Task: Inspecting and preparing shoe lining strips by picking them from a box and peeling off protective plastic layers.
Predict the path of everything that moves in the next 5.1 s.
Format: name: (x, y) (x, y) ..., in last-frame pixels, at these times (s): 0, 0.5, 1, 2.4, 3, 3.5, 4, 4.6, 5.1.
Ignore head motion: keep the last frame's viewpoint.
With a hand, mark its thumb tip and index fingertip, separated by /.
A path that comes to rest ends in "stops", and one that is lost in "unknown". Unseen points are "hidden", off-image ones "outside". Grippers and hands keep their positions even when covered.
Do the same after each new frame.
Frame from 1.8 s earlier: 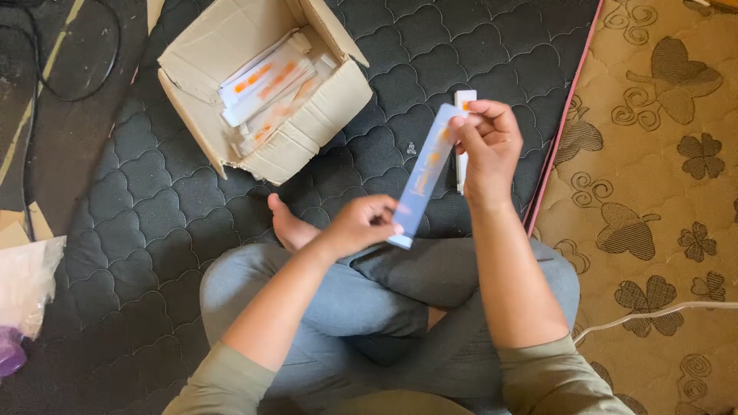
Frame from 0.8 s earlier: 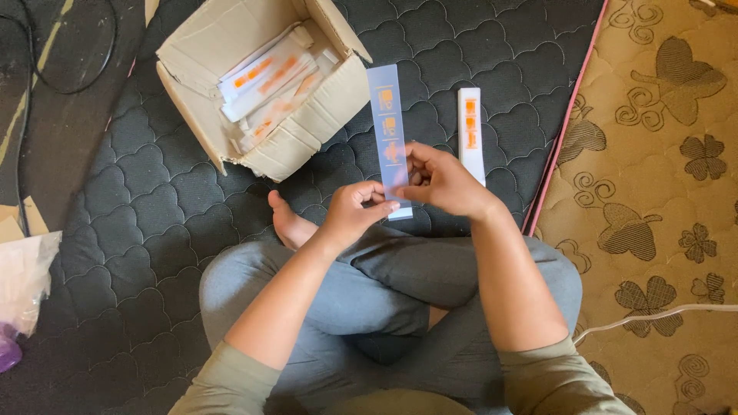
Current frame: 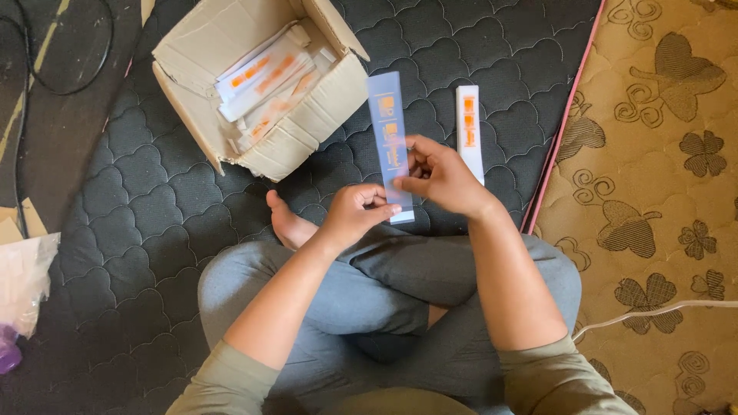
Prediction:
translucent strip with orange print: (392, 148) (404, 156) (416, 168) (410, 176) (377, 197) (376, 195) (388, 189) (400, 179) (412, 167)
left hand: (397, 210)/(397, 205) (403, 216)/(402, 209) (408, 225)/(407, 217) (406, 223)/(417, 201) (376, 170)/(397, 179) (378, 173)/(396, 181) (392, 185)/(410, 189) (402, 197)/(416, 201) (406, 203)/(418, 207)
right hand: (399, 184)/(388, 146) (403, 162)/(405, 126) (415, 143)/(417, 122) (430, 133)/(426, 133) (384, 165)/(385, 163) (386, 161)/(387, 161) (396, 148)/(397, 150) (419, 133)/(420, 134) (438, 122)/(436, 122)

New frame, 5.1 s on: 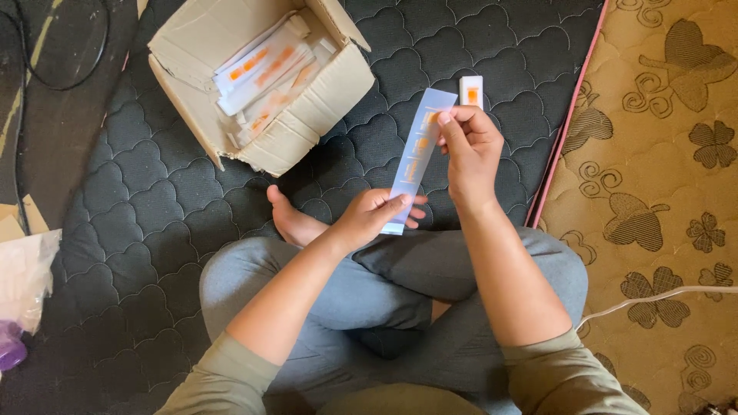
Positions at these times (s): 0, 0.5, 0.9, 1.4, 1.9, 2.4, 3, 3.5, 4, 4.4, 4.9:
translucent strip with orange print: (415, 161) (429, 145) (436, 144) (490, 126) (477, 129) (475, 128) (475, 127) (475, 127) (474, 127) (464, 141) (464, 141)
left hand: (410, 197)/(422, 201) (403, 202)/(409, 202) (417, 204)/(410, 207) (472, 179)/(470, 167) (473, 184)/(471, 180) (475, 188)/(478, 179) (485, 186)/(485, 183) (485, 188)/(485, 189) (483, 188)/(483, 190) (461, 183)/(462, 182) (225, 116)/(225, 108)
right hand: (442, 114)/(440, 114) (461, 103)/(459, 107) (475, 102)/(479, 98) (516, 86)/(513, 82) (494, 93)/(494, 84) (489, 93)/(484, 86) (485, 91)/(488, 78) (474, 91)/(484, 70) (477, 88)/(484, 71) (480, 83)/(491, 58) (418, 115)/(415, 78)

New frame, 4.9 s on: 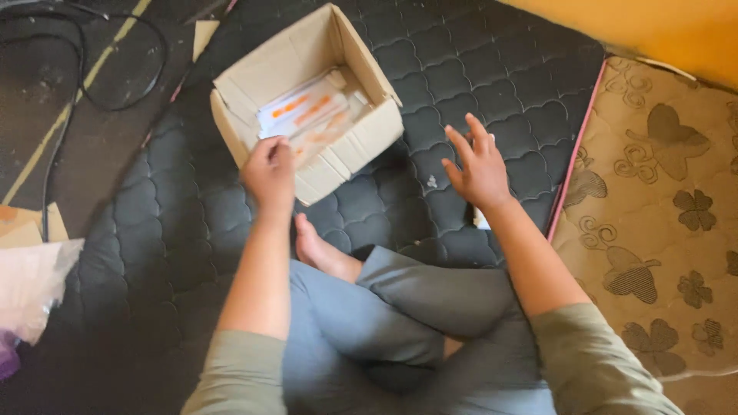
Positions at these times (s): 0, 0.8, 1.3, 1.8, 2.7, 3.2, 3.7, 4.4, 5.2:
translucent strip with orange print: hidden hidden (335, 150) (330, 152) (328, 114) (431, 181) (439, 188) (469, 206) (472, 207)
left hand: (282, 145)/(283, 138) (313, 167)/(302, 148) (321, 178)/(311, 164) (312, 173)/(307, 163) (297, 123)/(299, 115) (369, 178)/(374, 179) (375, 175)/(377, 181) (404, 195)/(409, 196) (412, 198)/(416, 198)
right hand: (446, 159)/(449, 128) (353, 134)/(340, 125) (361, 141)/(365, 128) (343, 138)/(354, 128) (355, 119)/(351, 116) (487, 189)/(486, 182) (460, 192)/(444, 166) (416, 198)/(407, 184) (413, 197)/(405, 184)

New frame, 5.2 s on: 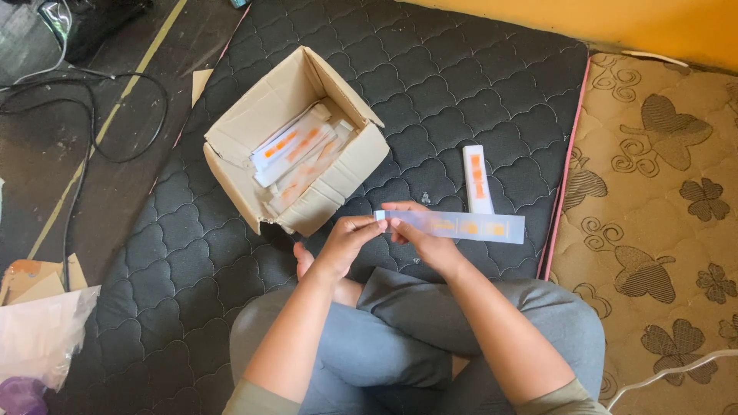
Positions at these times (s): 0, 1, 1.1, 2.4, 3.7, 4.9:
translucent strip with orange print: (450, 225) (433, 218) (430, 217) (399, 206) (372, 195) (330, 228)
left hand: (389, 222)/(394, 222) (375, 215)/(374, 218) (372, 210)/(368, 216) (343, 199)/(340, 211) (314, 192)/(319, 191) (399, 221)/(396, 240)
right hand: (391, 221)/(384, 208) (401, 212)/(391, 202) (405, 211)/(394, 200) (419, 202)/(405, 189) (428, 197)/(420, 184) (394, 233)/(377, 212)

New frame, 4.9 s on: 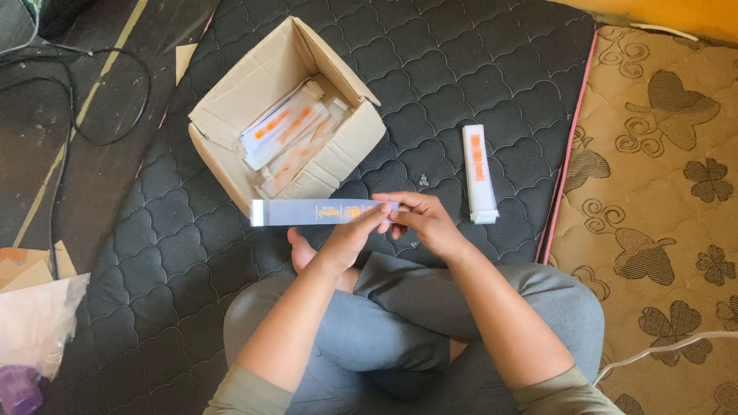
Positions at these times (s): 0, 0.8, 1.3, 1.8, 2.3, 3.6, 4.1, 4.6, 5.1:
translucent strip with orange print: (325, 212) (340, 208) (348, 204) (355, 199) (360, 197) (380, 184) (387, 174) (433, 184) (426, 207)
left hand: (397, 204)/(393, 225) (385, 193)/(392, 200) (369, 189)/(387, 179) (359, 187)/(381, 172) (351, 183)/(373, 168) (325, 175)/(343, 160) (333, 175)/(343, 165) (397, 223)/(401, 219) (423, 262)/(423, 257)
right hand: (391, 217)/(374, 195) (406, 205)/(391, 187) (413, 200)/(399, 182) (423, 196)/(410, 179) (427, 194)/(415, 176) (446, 184)/(438, 168) (428, 175)/(438, 161) (463, 159)/(483, 141) (435, 169)/(451, 147)

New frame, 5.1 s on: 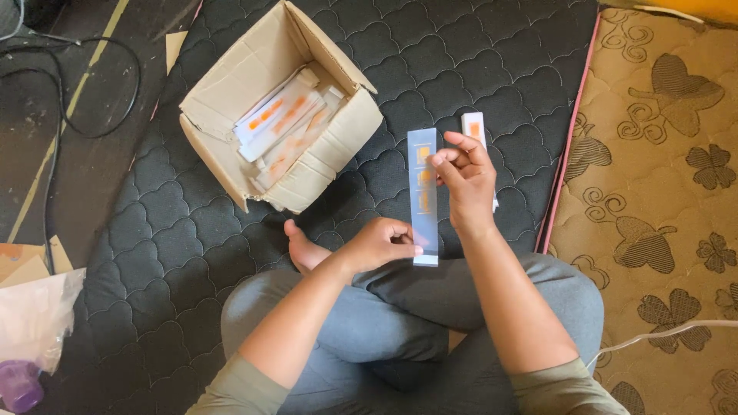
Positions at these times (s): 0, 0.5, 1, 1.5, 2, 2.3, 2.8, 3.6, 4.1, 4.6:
translucent strip with orange print: (424, 197) (416, 185) (409, 173) (405, 165) (405, 167) (405, 172) (408, 174) (413, 182) stops
left hand: (421, 253)/(421, 248) (417, 242)/(416, 237) (410, 231)/(410, 227) (406, 225)/(405, 222) (405, 226)/(404, 223) (405, 226)/(404, 223) (407, 231)/(408, 228) (407, 240)/(407, 236) (407, 242)/(407, 237) (407, 236)/(407, 232)
right hand: (433, 157)/(449, 135) (421, 170)/(427, 142) (406, 211)/(400, 188) (405, 216)/(397, 187) (403, 217)/(395, 184) (402, 216)/(395, 185) (405, 205)/(398, 177) (406, 194)/(404, 169) stops

